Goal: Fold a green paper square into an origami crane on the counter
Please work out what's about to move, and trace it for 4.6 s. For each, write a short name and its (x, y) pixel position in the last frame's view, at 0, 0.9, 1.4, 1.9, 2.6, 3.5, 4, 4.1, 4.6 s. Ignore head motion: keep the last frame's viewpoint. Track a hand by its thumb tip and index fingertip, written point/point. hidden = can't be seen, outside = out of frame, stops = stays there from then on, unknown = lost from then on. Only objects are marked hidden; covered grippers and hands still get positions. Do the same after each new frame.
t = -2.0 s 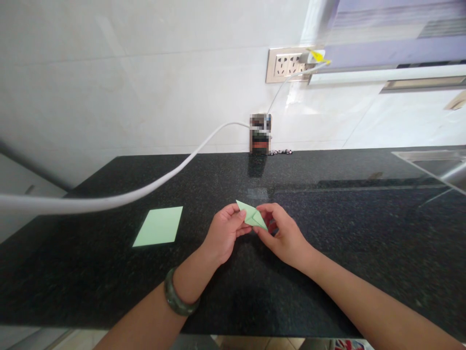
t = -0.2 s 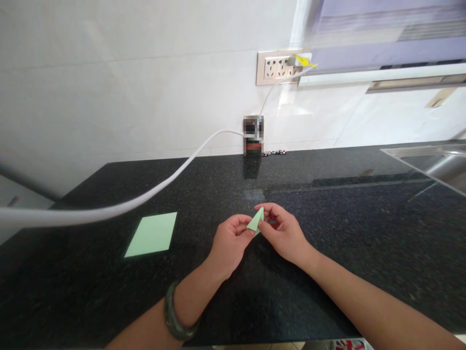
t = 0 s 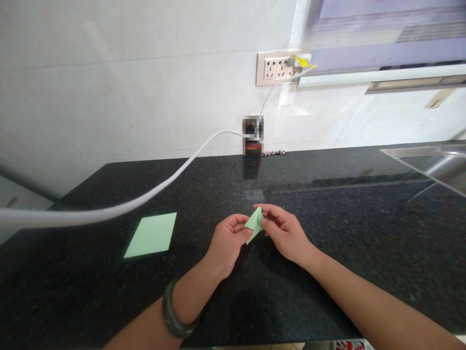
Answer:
left hand: (255, 229)/(254, 223) (254, 226)/(253, 217) (254, 223)/(258, 215) (255, 224)/(259, 216) (253, 222)/(254, 210) (256, 224)/(261, 219) (253, 224)/(256, 215) (251, 223)/(255, 214) (242, 212)/(255, 219)
right hand: (262, 221)/(253, 209) (261, 218)/(258, 218) (260, 219)/(257, 219) (259, 221)/(255, 219) (256, 231)/(244, 227) (258, 222)/(251, 226) (259, 230)/(246, 226) stops

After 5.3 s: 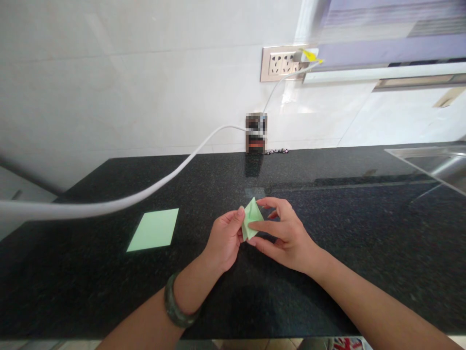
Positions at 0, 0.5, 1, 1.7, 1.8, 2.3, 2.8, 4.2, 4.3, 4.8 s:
folded green origami paper: (252, 219) (261, 224) (257, 222) (258, 222) (258, 222) (250, 219) (247, 220) (253, 226) (254, 228) (242, 219)
left hand: (243, 207)/(254, 217) (256, 220)/(260, 217) (252, 216)/(256, 216) (257, 223)/(256, 223) (257, 223)/(256, 224) (251, 217)/(246, 206) (248, 217)/(247, 220) (248, 214)/(255, 219) (252, 217)/(255, 222) (242, 210)/(243, 212)
right hand: (258, 238)/(251, 227) (262, 216)/(265, 222) (260, 218)/(261, 218) (265, 220)/(268, 229) (266, 220)/(269, 229) (259, 224)/(265, 231) (261, 226)/(263, 237) (255, 222)/(260, 225) (255, 223)/(260, 226) (253, 228)/(257, 234)

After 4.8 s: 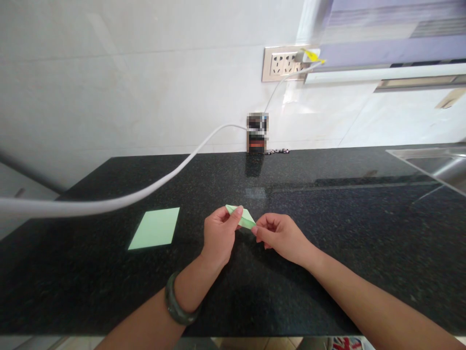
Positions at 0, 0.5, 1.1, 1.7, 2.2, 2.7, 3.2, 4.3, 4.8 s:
folded green origami paper: (242, 218) (256, 223) (258, 227) (257, 225) (259, 225) (262, 228) (262, 228) (264, 230) (254, 224)
left hand: (242, 210)/(243, 211) (256, 223)/(251, 218) (258, 221)/(256, 220) (258, 221)/(258, 217) (259, 222)/(260, 218) (261, 224)/(259, 223) (260, 225)/(258, 223) (260, 223)/(256, 216) (254, 220)/(254, 214)
right hand: (254, 228)/(257, 234) (265, 215)/(264, 217) (263, 217)/(260, 217) (266, 212)/(260, 215) (267, 210)/(262, 214) (258, 218)/(260, 221) (261, 215)/(259, 221) (260, 216)/(260, 227) (269, 219)/(261, 207)

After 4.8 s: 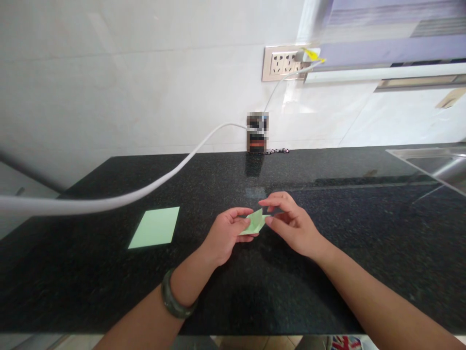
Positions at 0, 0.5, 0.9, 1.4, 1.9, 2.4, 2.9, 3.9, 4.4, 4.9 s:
left hand: (254, 219)/(254, 213) (247, 210)/(258, 211) (248, 212)/(252, 209) (249, 213)/(254, 208) (255, 217)/(256, 224) (248, 212)/(244, 208) (261, 225)/(256, 216) (251, 224)/(248, 220) (253, 227)/(252, 217) (252, 225)/(247, 217)
right hand: (269, 218)/(260, 206) (258, 227)/(253, 225) (258, 221)/(247, 220) (256, 221)/(255, 219) (257, 221)/(262, 232) (263, 217)/(264, 209) (265, 214)/(266, 206) (265, 225)/(262, 219) stops

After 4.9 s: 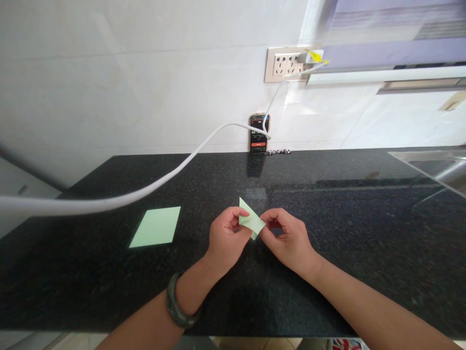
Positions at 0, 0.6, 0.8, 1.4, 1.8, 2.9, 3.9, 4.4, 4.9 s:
folded green origami paper: (251, 219) (250, 218) (249, 218) (250, 218) (255, 218) (254, 224) (253, 225) (257, 235) (257, 234)
left hand: (253, 226)/(248, 218) (251, 226)/(248, 219) (252, 225)/(248, 219) (254, 225)/(250, 219) (253, 216)/(257, 214) (252, 214)/(259, 215) (258, 220)/(259, 221) (263, 229)/(262, 223) (263, 230)/(263, 223)
right hand: (265, 228)/(261, 222) (264, 227)/(259, 225) (263, 228)/(259, 226) (264, 226)/(262, 226) (269, 212)/(261, 211) (259, 219)/(259, 219) (259, 218)/(259, 221) (256, 227)/(257, 230) (259, 220)/(259, 228)

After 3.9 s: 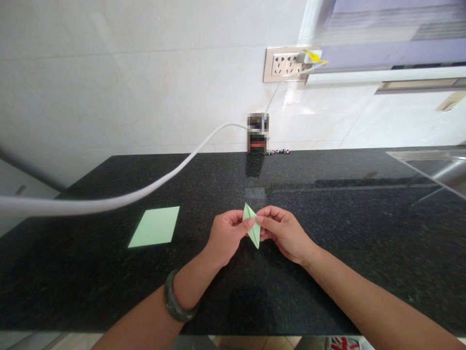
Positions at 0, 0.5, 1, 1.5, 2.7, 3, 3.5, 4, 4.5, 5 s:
folded green origami paper: (252, 225) (256, 234) (255, 233) (257, 237) (255, 229) (250, 221) (251, 222) (253, 224) (254, 226) (256, 230)
left hand: (257, 219)/(258, 220) (262, 228)/(261, 222) (261, 230)/(262, 223) (264, 232)/(265, 226) (259, 225)/(258, 218) (255, 219)/(251, 212) (256, 222)/(255, 222) (257, 228)/(258, 226) (257, 234)/(262, 234) (260, 237)/(264, 238)
right hand: (258, 218)/(257, 220) (255, 226)/(255, 229) (258, 220)/(257, 228) (258, 220)/(261, 224) (265, 207)/(261, 219) (259, 220)/(259, 216) (259, 223)/(257, 220) (262, 221)/(260, 219) (263, 226)/(264, 220) (263, 228)/(265, 221)

